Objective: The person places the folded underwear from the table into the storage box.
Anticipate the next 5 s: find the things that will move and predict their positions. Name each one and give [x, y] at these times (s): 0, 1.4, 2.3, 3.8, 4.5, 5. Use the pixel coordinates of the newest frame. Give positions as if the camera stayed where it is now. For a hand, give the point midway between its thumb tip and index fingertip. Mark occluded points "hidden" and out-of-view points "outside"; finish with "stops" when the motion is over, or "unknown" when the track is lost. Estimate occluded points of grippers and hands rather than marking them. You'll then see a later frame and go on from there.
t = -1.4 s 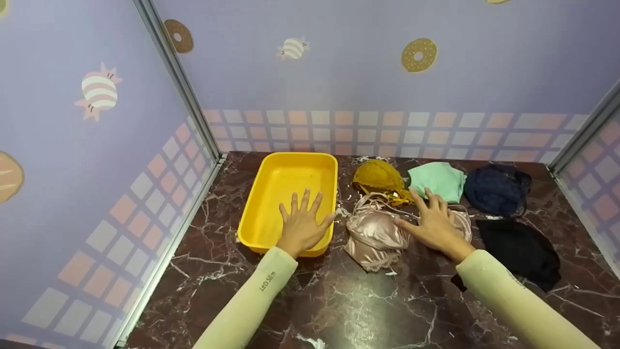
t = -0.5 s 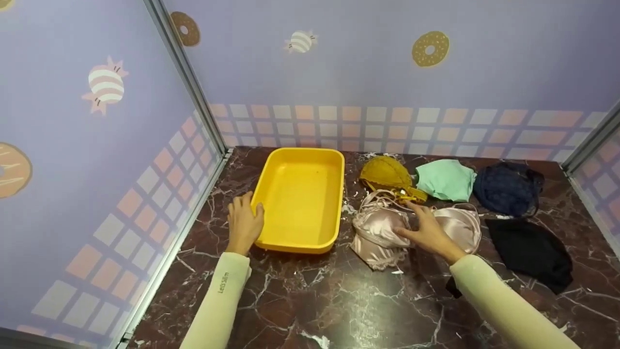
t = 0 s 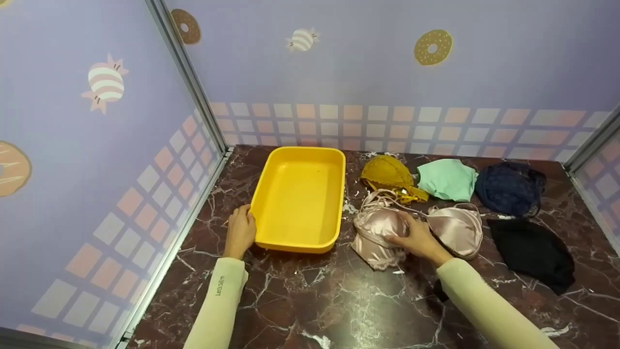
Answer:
pink satin bra with lace trim: [381, 234] [378, 234] [380, 222] [398, 234] [400, 237] [417, 237]
right hand: [388, 219] [386, 219] [389, 202] [405, 201] [416, 224] [452, 223]

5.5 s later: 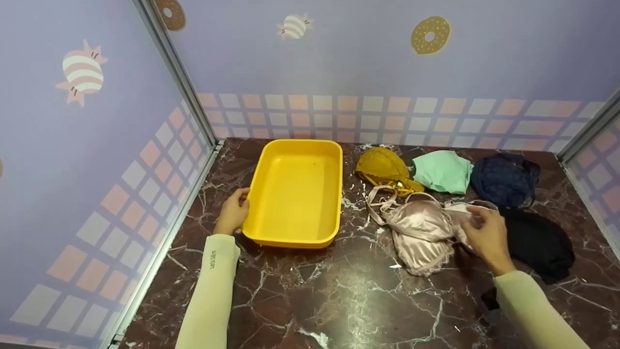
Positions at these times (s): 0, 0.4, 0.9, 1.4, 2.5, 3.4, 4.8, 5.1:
pink satin bra with lace trim: [420, 231] [416, 231] [406, 225] [404, 222] [418, 186] [384, 146] [314, 218] [312, 217]
right hand: [461, 211] [433, 223] [420, 215] [419, 204] [425, 172] [397, 137] [320, 203] [324, 205]

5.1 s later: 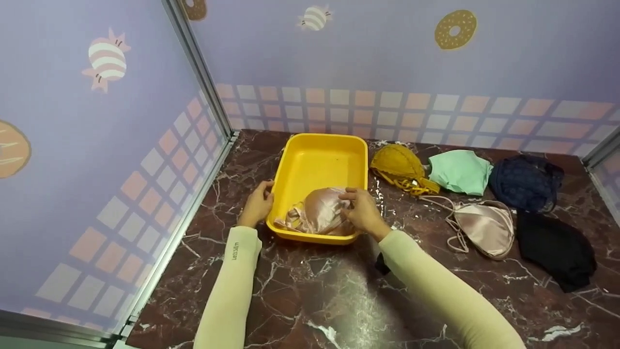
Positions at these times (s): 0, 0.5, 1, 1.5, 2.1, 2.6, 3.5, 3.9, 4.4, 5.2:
pale pink satin bra with thin straps: [485, 228] [485, 228] [485, 228] [485, 228] [489, 228] [481, 229] [469, 231] [467, 229] [465, 227] [475, 208]
right hand: [338, 200] [377, 187] [433, 186] [495, 193] [494, 206] [476, 211] [464, 212] [461, 216] [459, 217] [465, 203]

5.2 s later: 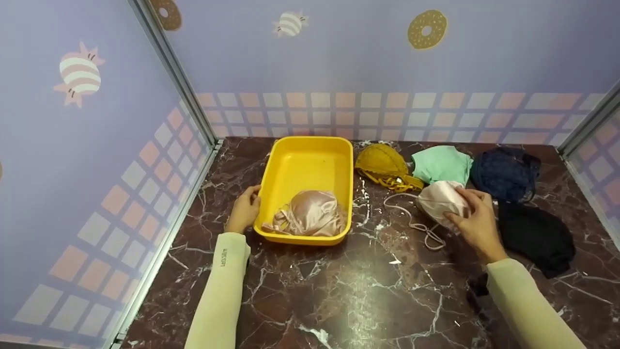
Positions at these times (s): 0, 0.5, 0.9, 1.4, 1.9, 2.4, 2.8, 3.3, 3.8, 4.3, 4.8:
pale pink satin bra with thin straps: [444, 203] [439, 189] [425, 165] [395, 147] [340, 154] [306, 186] [314, 204] stops
right hand: [447, 197] [443, 185] [431, 166] [403, 149] [350, 158] [311, 181] [318, 190] [320, 195] [319, 199] [346, 181] [395, 170]

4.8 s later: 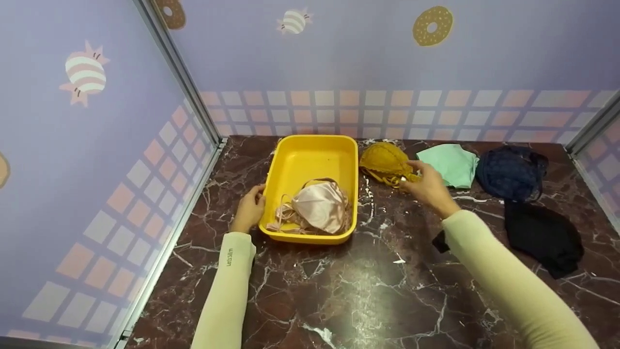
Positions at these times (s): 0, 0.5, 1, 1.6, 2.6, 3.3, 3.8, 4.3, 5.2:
black folded underwear: [544, 237] [544, 237] [544, 237] [544, 237] [538, 235] [533, 223] [521, 200] [474, 192] [362, 196]
right hand: [400, 168] [447, 166] [472, 174] [530, 192] [543, 223] [543, 210] [527, 191] [481, 187] [372, 189]

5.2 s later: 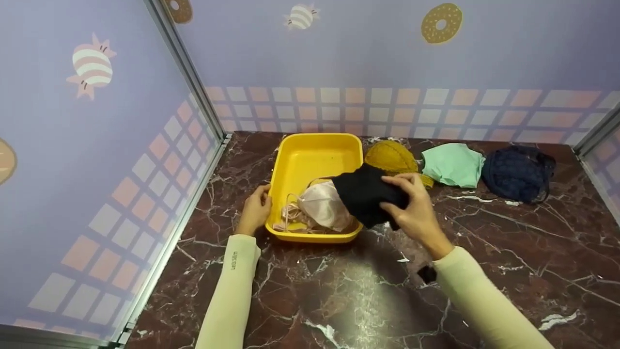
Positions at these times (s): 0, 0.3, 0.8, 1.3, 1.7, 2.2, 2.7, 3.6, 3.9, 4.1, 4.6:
black folded underwear: [368, 194] [343, 193] [304, 208] [302, 211] [309, 212] stops
mustard yellow lace bra: [392, 156] [392, 156] [392, 156] [392, 156] [392, 156] [392, 156] [392, 156] [400, 168] [402, 177] stops
right hand: [378, 187] [350, 184] [309, 194] [307, 208] [335, 193] [383, 177] [396, 189] [419, 198] [422, 214] [424, 212] [414, 176]

